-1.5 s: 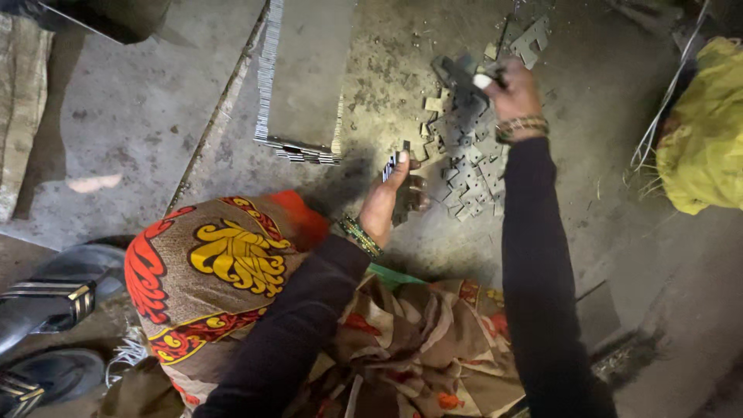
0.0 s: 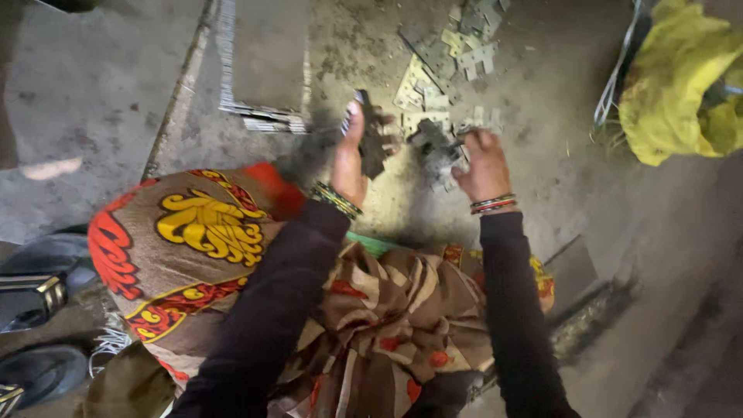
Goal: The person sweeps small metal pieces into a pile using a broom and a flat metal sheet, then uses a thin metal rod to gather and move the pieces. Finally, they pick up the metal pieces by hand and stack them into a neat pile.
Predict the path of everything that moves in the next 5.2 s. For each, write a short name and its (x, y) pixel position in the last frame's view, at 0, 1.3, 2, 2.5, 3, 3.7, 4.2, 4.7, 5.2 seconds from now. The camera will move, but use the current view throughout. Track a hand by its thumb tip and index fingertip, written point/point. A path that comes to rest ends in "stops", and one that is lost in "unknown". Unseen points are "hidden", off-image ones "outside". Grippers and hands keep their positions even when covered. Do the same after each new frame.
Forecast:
stack of notched metal plates: (366, 134) (379, 164) (370, 155) (367, 151) (363, 150) (382, 156) (379, 158) (386, 161) (393, 160)
notched metal hinge plate: hidden hidden hidden hidden hidden hidden (437, 175) (435, 152) hidden
left hand: (348, 104)/(381, 107) (375, 133)/(402, 147) (365, 127)/(386, 134) (364, 121)/(386, 137) (362, 128)/(379, 131) (391, 133)/(399, 140) (392, 136)/(396, 144) (393, 140)/(401, 147) (397, 162)/(412, 153)
right hand: (457, 165)/(466, 138) (445, 178)/(455, 166) (434, 158)/(444, 137) (441, 149)/(447, 132) (401, 172)/(418, 161) (525, 175)/(533, 169) (436, 192)/(458, 182) (445, 169)/(449, 164) (454, 172)/(468, 169)

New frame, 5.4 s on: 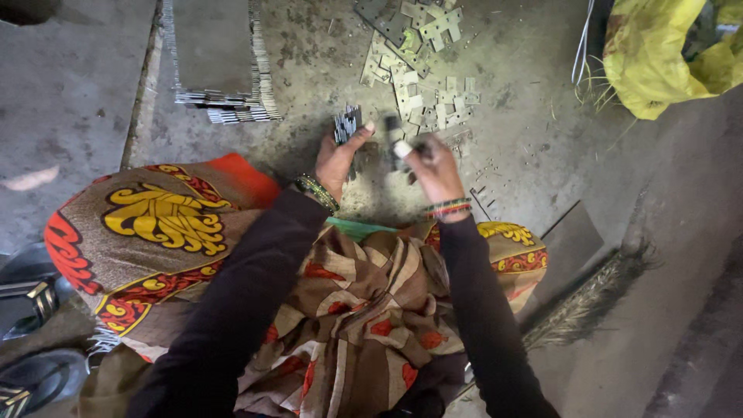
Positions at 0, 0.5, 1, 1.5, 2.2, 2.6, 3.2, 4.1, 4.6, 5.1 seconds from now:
stack of notched metal plates: (349, 136) (346, 139) (356, 138) (357, 146) (361, 146) (359, 142) (359, 139) (314, 99) (331, 114) (350, 137)
notched metal hinge plate: (395, 137) (407, 119) hidden hidden hidden hidden hidden hidden hidden hidden
left hand: (367, 131)/(367, 128) (360, 123)/(361, 122) (363, 121)/(371, 120) (367, 131)/(371, 130) (361, 123)/(379, 127) (365, 122)/(373, 124) (352, 106)/(377, 119) (301, 83)/(325, 76) (287, 91)/(336, 86) (342, 106)/(365, 117)
right hand: (409, 151)/(414, 146) (403, 136)/(410, 137) (463, 135)/(474, 102) (422, 163)/(428, 140) (436, 173)/(445, 148) (438, 121)/(437, 109) (436, 104)/(430, 84) (366, 58)/(359, 20) (420, 132)/(419, 100) (436, 113)/(441, 101)

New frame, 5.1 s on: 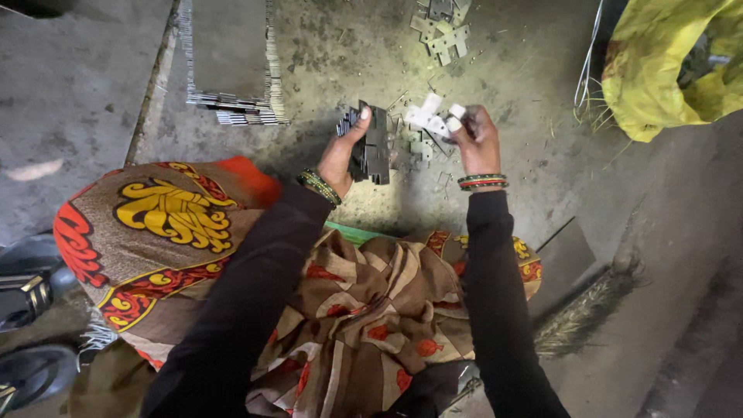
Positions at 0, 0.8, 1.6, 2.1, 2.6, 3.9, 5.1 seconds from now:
stack of notched metal plates: (367, 143) (365, 134) (364, 130) (363, 130) (359, 122) (344, 83) (341, 83)
left hand: (363, 113)/(382, 125) (360, 111)/(378, 115) (358, 115)/(371, 112) (359, 116)/(362, 111) (341, 102)/(356, 99) (331, 76)/(336, 61) (318, 70)/(336, 66)
right hand: (448, 127)/(454, 116) (455, 172)/(461, 158) (417, 146)/(438, 124) (416, 141)/(408, 130) (441, 165)/(445, 146) (420, 58)/(422, 39) outside

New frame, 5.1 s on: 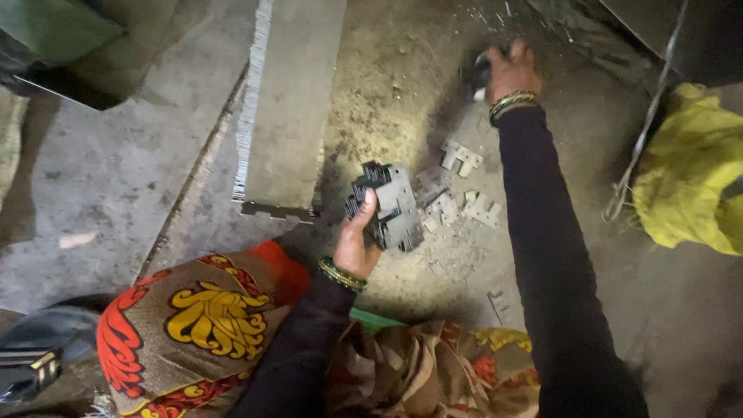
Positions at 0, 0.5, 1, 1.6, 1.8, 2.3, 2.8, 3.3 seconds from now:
stack of notched metal plates: (388, 207) (391, 214) (397, 233) (398, 244) (399, 242) (404, 242) (409, 244) (405, 233)
notched metal hinge plate: hidden hidden hidden (477, 230) (477, 230) (477, 230) (476, 219) (438, 267)
notched metal hinge plate: hidden hidden hidden hidden (440, 256) (458, 264) hidden hidden
left hand: (368, 195)/(384, 184) (374, 206)/(386, 195) (383, 224)/(399, 211) (368, 228)/(401, 216) (375, 227)/(404, 217) (385, 227)/(407, 218) (378, 224)/(410, 216) (376, 221)/(407, 210)
right hand: (491, 93)/(487, 59) (458, 191)/(459, 169) (473, 218)/(481, 200) (475, 265)/(465, 252) (499, 272)/(496, 252) (459, 270)/(468, 259) (490, 239)/(506, 217) (454, 278)/(464, 263)

